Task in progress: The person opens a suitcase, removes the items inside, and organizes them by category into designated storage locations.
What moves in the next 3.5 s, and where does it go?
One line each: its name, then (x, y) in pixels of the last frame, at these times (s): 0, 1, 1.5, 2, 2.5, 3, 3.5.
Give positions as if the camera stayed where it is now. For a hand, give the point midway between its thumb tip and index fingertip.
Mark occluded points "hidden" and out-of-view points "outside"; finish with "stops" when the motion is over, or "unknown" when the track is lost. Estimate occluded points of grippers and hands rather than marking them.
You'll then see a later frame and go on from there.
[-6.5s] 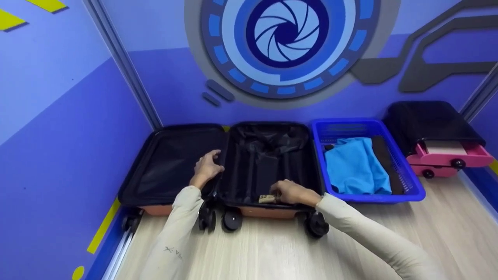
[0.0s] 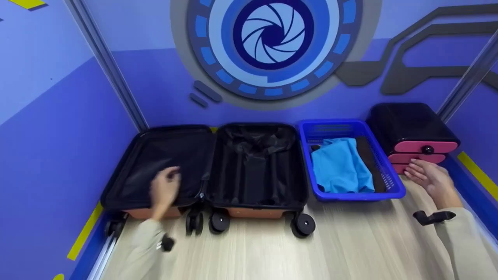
pink hard-shell suitcase: (209, 171) (206, 172) (206, 172) (202, 165) (210, 158) (238, 156) (257, 162)
left hand: (182, 173) (119, 206) (117, 204) (104, 176) (152, 141) (262, 153) (316, 212)
right hand: (412, 163) (402, 185) stops

